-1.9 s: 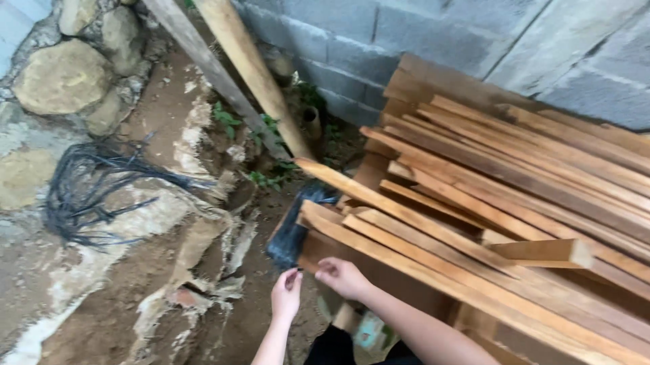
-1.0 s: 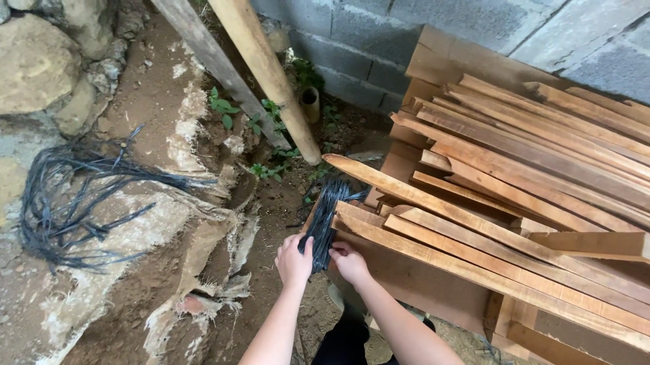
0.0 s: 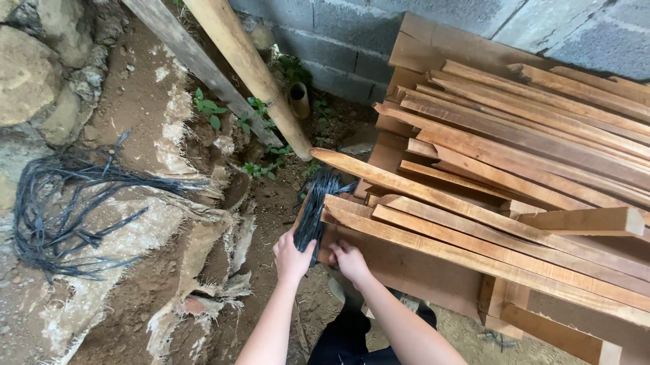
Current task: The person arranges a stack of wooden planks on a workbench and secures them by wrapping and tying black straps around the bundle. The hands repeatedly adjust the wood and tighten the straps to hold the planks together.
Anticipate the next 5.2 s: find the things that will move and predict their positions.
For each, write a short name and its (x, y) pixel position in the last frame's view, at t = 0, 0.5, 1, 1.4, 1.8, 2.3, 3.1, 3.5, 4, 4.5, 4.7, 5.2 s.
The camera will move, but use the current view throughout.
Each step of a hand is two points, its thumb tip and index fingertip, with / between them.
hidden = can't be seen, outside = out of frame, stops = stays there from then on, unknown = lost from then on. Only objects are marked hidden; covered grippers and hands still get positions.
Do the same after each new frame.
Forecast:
black plastic strap: (327, 258) (346, 252) (411, 263) (500, 205) (498, 193) (496, 231) (479, 254) (474, 243) (490, 277) (544, 255) (543, 240) (496, 208)
bundle of wooden planks: (493, 246) (493, 246) (493, 246) (493, 246) (493, 246) (474, 253) (564, 257) stops
left hand: (316, 245)/(295, 229) (347, 264)/(346, 262) (382, 294)/(380, 285) (418, 273)/(413, 268) (418, 259)/(418, 254) (421, 249)/(436, 237) (410, 264)/(416, 256) (429, 285)/(438, 275) (463, 303)/(473, 307) (534, 241)/(522, 227) (530, 222)/(527, 211) (529, 225)/(520, 217)
right hand: (332, 245)/(330, 250) (351, 270)/(351, 266) (404, 268)/(403, 266) (482, 205)/(478, 205) (490, 170)/(487, 168) (446, 188)/(444, 197) (449, 203)/(455, 209) (462, 200)/(461, 195) (521, 211)/(511, 217) (577, 234)/(578, 243) (574, 240)/(570, 253) (490, 208)/(482, 202)

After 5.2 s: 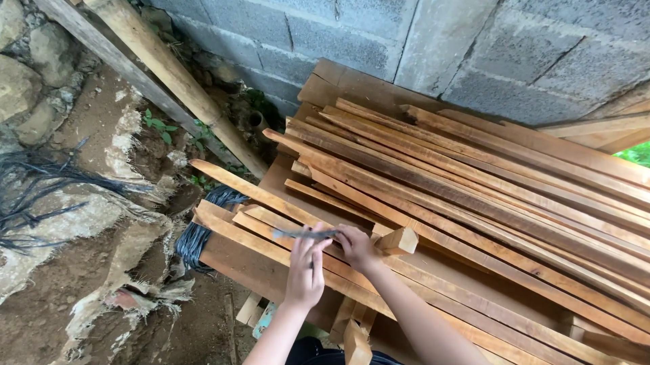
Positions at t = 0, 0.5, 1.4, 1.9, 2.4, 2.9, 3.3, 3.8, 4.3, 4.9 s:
black plastic strap: (325, 235) (364, 217) (340, 242) (339, 244) (340, 243) (343, 240) (339, 241) (341, 240) (341, 242) (345, 233)
left hand: (317, 251)/(331, 244) (369, 241)/(372, 222) (361, 214)/(348, 222) (365, 213)/(351, 222) (338, 236)/(329, 243) (349, 240)/(338, 248) (341, 231)/(339, 244) (345, 242)/(340, 247) (341, 236)/(334, 239) (348, 234)/(340, 246)
right hand: (338, 236)/(334, 229) (352, 222)/(342, 227) (345, 234)/(340, 229) (342, 233)/(339, 232) (349, 223)/(345, 230) (350, 222)/(348, 230) (347, 236)/(347, 230) (350, 243)/(347, 243) (344, 241)/(342, 230) (351, 221)/(347, 222)

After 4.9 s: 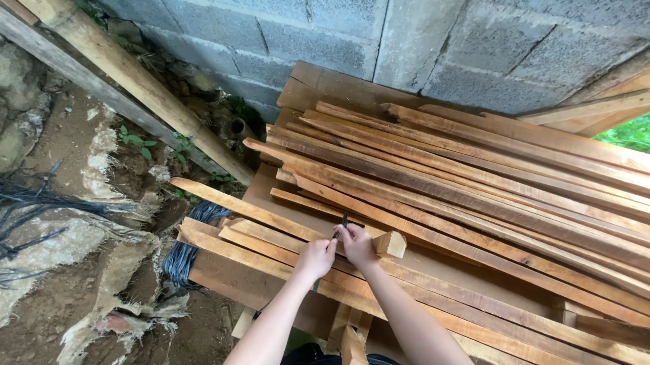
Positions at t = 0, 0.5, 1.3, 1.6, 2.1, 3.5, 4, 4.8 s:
black plastic strap: (334, 240) (328, 243) (330, 239) (330, 244) (330, 242) (333, 252) (334, 250) (331, 255)
left hand: (337, 241)/(331, 254) (324, 252)/(318, 264) (324, 229)/(320, 236) (323, 231)/(320, 237) (324, 234)/(326, 249) (329, 260)/(325, 274) (330, 259)/(328, 273) (327, 266)/(331, 277)

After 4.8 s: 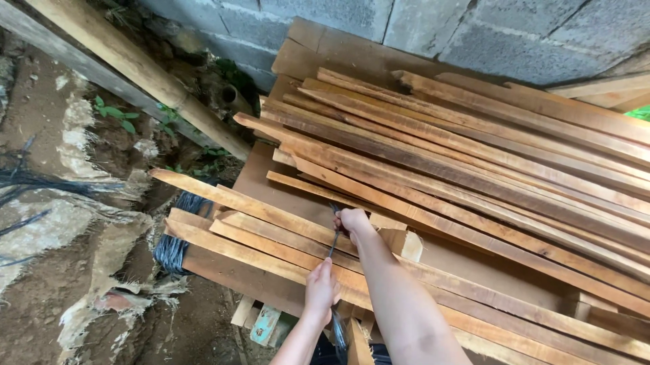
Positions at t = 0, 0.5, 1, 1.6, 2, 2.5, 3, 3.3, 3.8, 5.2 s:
black plastic strap: (333, 245) (334, 239) (332, 226) (334, 225) (333, 223) (334, 225) (339, 230) (338, 236) (340, 238) (344, 229)
left hand: (329, 260)/(334, 273) (310, 219)/(304, 226) (325, 210)/(324, 197) (327, 224)/(321, 223) (329, 222)/(327, 222) (332, 226)/(328, 226) (337, 224)/(335, 223) (328, 221)/(328, 220) (330, 217)/(326, 217) (345, 222)/(342, 226)
right hand: (338, 212)/(336, 217) (327, 210)/(329, 214) (329, 216)/(329, 226) (331, 214)/(332, 224) (332, 225)/(334, 218) (337, 230)/(339, 229) (343, 229)/(348, 228) (348, 246)/(355, 249) (348, 249)/(356, 253) (348, 197)/(347, 201)

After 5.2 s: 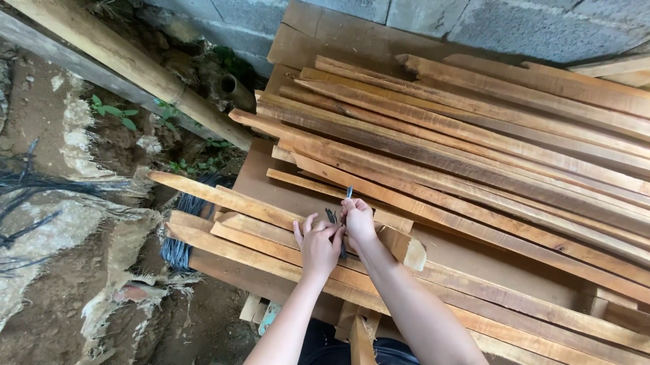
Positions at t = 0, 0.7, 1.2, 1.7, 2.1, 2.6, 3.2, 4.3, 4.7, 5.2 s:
black plastic strap: (341, 235) (340, 248) (334, 246) stops
black plastic strap: hidden hidden hidden hidden hidden hidden hidden hidden (192, 261) (209, 254)
bundle of wooden planks: (406, 290) (406, 290) (406, 287) (407, 282) (408, 283) (415, 280) (424, 253) stops
left hand: (341, 230)/(339, 233) (307, 249)/(268, 239) (296, 267)/(300, 272) (295, 266)/(299, 268) (296, 263)/(301, 270) (297, 263)/(310, 261) (284, 289)/(291, 281) (173, 265)/(170, 258) (182, 259)/(182, 257) (187, 264)/(180, 257)
right hand: (346, 199)/(344, 204) (336, 218)/(344, 220) (311, 245)/(337, 241) (309, 249)/(331, 246) (309, 245)/(335, 238) (311, 251)/(338, 214) (316, 278)/(332, 234) (208, 259)/(205, 254) (193, 252)/(204, 253) (210, 254)/(211, 253)

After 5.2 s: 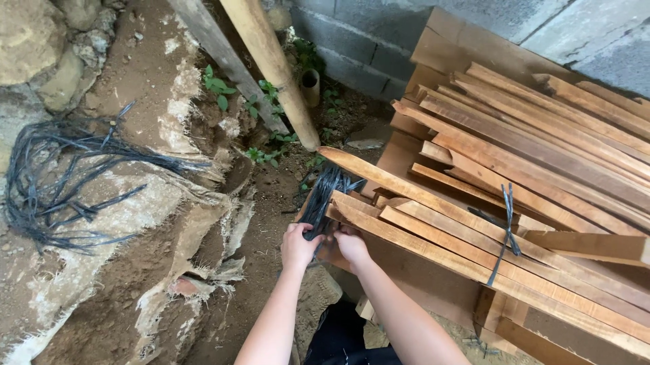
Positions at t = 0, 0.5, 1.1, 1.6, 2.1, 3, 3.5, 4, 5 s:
black plastic strap: (331, 231) (378, 253) (479, 287) (463, 282) (402, 290) (414, 281) (613, 287) outside outside
left hand: (322, 237)/(311, 229) (323, 236)/(313, 227) (343, 235)/(313, 229) (416, 297)/(403, 280) (403, 289)/(402, 283) (425, 300)/(418, 295) (595, 311)/(579, 297) outside outside
right hand: (335, 231)/(332, 230) (381, 272)/(380, 273) (479, 284)/(471, 279) (455, 276)/(442, 270) (432, 309)/(429, 286) (422, 287)/(426, 271) (616, 293)/(596, 290) outside outside

